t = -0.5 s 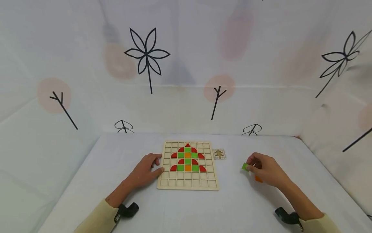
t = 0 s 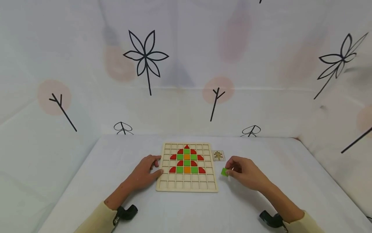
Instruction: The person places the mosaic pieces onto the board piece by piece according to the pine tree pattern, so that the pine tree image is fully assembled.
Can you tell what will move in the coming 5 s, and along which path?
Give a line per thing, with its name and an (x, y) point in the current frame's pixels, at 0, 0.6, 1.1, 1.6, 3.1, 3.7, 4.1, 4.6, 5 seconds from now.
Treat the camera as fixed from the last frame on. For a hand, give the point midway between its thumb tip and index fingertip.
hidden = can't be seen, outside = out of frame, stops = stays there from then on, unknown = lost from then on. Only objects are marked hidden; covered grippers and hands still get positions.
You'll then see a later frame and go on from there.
green square mosaic tile: (224, 172) (206, 175) (192, 176) (187, 176) stops
right hand: (232, 172) (212, 174) (198, 174) (192, 175) (194, 175) (203, 174) (212, 174) (226, 175) (237, 175)

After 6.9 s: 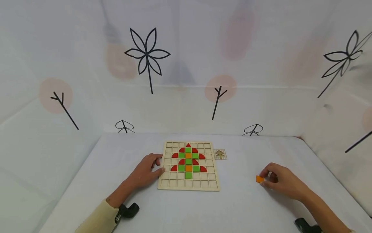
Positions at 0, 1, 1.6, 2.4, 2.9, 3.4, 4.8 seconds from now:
orange square mosaic tile: (260, 179) (260, 179) (259, 181) (246, 180) (231, 182) (224, 183) (193, 183)
right hand: (268, 183) (265, 182) (265, 181) (252, 179) (238, 181) (229, 183) (198, 182)

